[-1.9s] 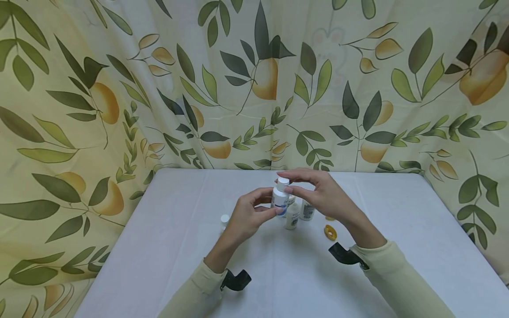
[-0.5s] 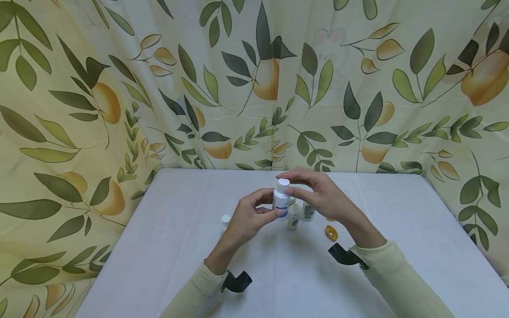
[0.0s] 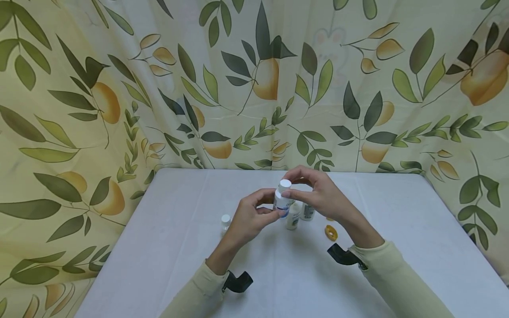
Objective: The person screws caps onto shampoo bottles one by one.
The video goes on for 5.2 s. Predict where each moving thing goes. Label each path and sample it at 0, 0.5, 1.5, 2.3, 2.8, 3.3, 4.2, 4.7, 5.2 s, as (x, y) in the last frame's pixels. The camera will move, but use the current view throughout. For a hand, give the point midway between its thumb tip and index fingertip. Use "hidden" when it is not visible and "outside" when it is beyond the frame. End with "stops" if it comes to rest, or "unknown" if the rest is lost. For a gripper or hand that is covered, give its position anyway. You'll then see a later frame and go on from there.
small round white bottle with blue label: (282, 202) (280, 203) (281, 205) (280, 201) (279, 202) (278, 202) (273, 205) (267, 207) (261, 211)
white round screw cap: (285, 185) (284, 186) (283, 186) (282, 183) (282, 186) (281, 186) (275, 191) (269, 194) (263, 199)
left hand: (291, 202) (291, 203) (292, 203) (290, 199) (290, 202) (290, 202) (284, 205) (280, 207) (273, 210)
right hand: (292, 189) (292, 187) (291, 188) (288, 185) (288, 187) (287, 187) (282, 192) (276, 196) (270, 202)

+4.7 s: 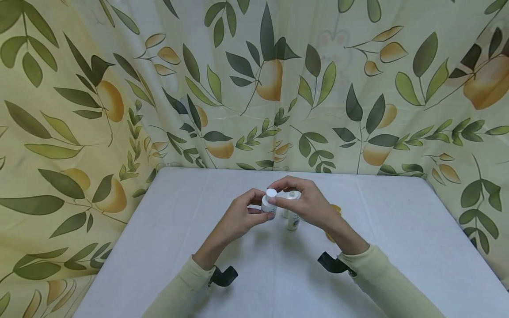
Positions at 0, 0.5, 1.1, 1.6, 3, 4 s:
small round white bottle with blue label: (269, 207) (263, 211) (257, 215) (253, 218) (246, 227) (245, 229)
white round screw cap: (271, 194) (265, 199) (257, 204) (253, 206) (245, 215) (244, 219)
left hand: (281, 207) (275, 210) (269, 211) (265, 213) (256, 221) (256, 224)
right hand: (278, 196) (272, 202) (264, 205) (260, 207) (254, 216) (253, 219)

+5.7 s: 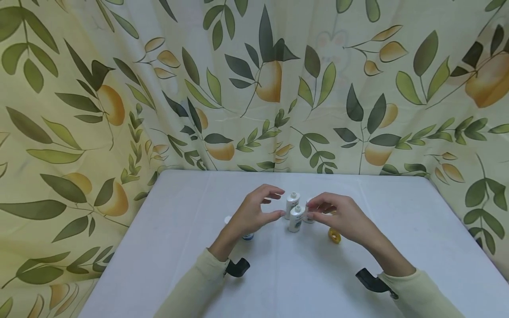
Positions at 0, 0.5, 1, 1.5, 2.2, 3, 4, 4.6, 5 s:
flat white shampoo bottle: (296, 220) (296, 220) (296, 220) (295, 219) (296, 219) (299, 218) (293, 212) (285, 204) (280, 198)
yellow oval cap: (335, 236) (335, 236) (335, 236) (333, 235) (333, 233) (330, 230) (328, 226) (322, 214) (319, 208)
left hand: (293, 202) (299, 206) (304, 211) (305, 214) (307, 215) (308, 220) (304, 218) (296, 209) (291, 205)
right hand: (317, 211) (333, 216) (339, 224) (339, 232) (341, 231) (337, 232) (335, 226) (327, 215) (324, 209)

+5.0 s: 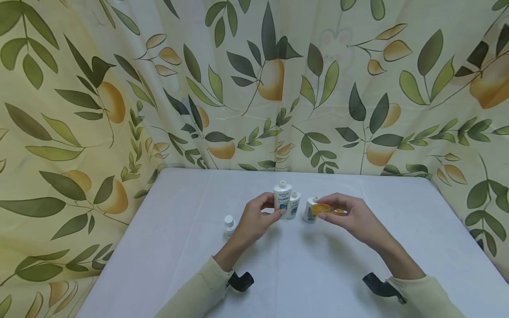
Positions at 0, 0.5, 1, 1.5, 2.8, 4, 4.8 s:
flat white shampoo bottle: (282, 198) (277, 196) (273, 196) (279, 201) (289, 204) stops
yellow oval cap: (321, 208) (315, 200) (312, 195) (309, 190) (295, 185) stops
right hand: (325, 209) (321, 199) (318, 194) (315, 190) (304, 186) (308, 187) (302, 190)

